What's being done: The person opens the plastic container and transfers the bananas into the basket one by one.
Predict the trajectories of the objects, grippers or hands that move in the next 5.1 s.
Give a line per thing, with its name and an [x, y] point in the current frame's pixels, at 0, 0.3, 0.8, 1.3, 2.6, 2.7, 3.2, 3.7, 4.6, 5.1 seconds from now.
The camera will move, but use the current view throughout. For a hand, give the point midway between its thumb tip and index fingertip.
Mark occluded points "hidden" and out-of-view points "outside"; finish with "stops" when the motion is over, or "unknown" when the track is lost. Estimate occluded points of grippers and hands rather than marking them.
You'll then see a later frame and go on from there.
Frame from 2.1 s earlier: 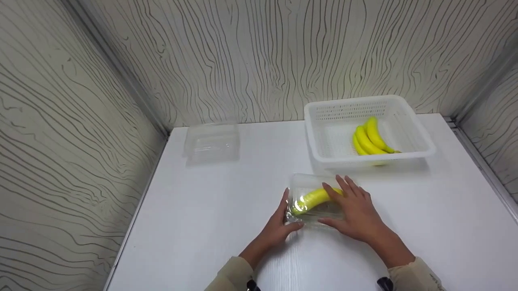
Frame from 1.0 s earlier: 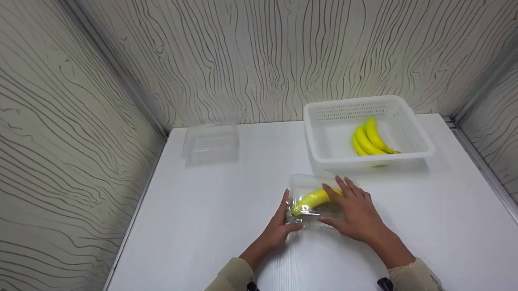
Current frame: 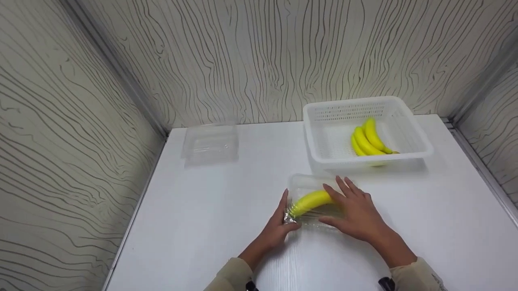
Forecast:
right hand: [327, 209] [328, 210] [336, 212] [336, 212] [338, 207] [338, 206] [342, 200] [341, 201] [356, 169] [363, 149]

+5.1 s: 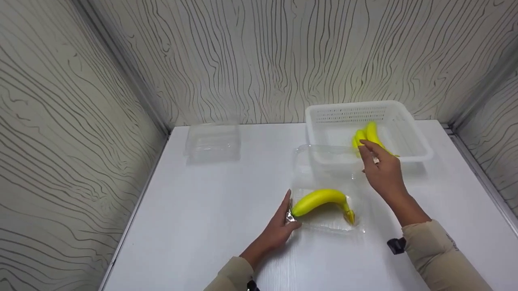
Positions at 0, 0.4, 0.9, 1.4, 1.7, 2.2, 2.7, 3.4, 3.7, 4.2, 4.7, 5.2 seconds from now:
right hand: [365, 151] [367, 146] [370, 151] [380, 165] [372, 185] [334, 205] [332, 206] [333, 205] [334, 205] stops

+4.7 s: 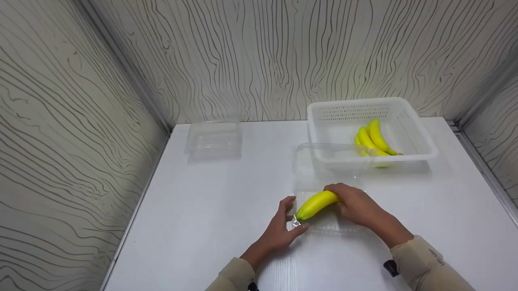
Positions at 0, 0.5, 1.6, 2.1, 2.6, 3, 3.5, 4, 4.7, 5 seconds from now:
clear plastic clamshell container: [329, 197] [329, 198] [327, 201] [312, 198] stops
yellow banana bunch with green tips: [327, 197] [331, 195] [348, 180] [359, 166] [380, 150] [379, 136] [362, 119] [354, 117] [340, 130] [336, 131]
left hand: [308, 217] [309, 218] [307, 219] [296, 217] stops
right hand: [338, 203] [340, 203] [356, 186] [368, 171] [389, 156] [390, 143] [376, 127] [365, 128] [354, 138] [353, 139]

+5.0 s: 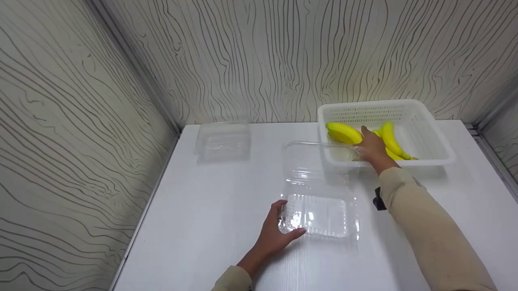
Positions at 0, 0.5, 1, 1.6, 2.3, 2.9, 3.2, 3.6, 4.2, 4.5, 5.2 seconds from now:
left hand: [302, 220] [301, 219] [301, 220] [301, 220] [299, 218] [299, 218] [298, 219] [298, 218] [296, 220] [287, 219] [291, 228]
right hand: [365, 143] [364, 141] [368, 147] [375, 173] [364, 167] [367, 187] [362, 205] [358, 221] [359, 222] [360, 221] [362, 232]

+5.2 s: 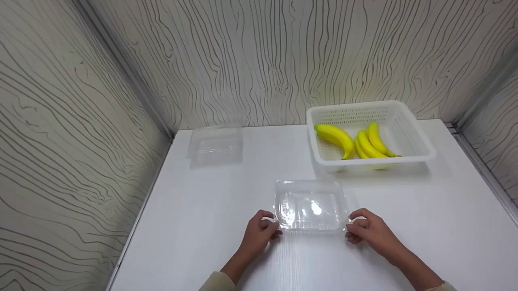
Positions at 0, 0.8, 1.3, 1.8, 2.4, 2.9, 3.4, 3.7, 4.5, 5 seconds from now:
clear plastic clamshell container: [311, 207] [312, 206] [311, 206] [309, 205] [305, 205] [288, 197] [280, 183] [279, 174] [273, 159] [272, 151]
left hand: [284, 227] [284, 228] [282, 226] [285, 206] [284, 207] [268, 202] [261, 192] [259, 184] [256, 173] [253, 168]
right hand: [352, 228] [351, 233] [353, 224] [348, 202] [339, 205] [322, 197] [312, 183] [311, 176] [307, 165] [306, 160]

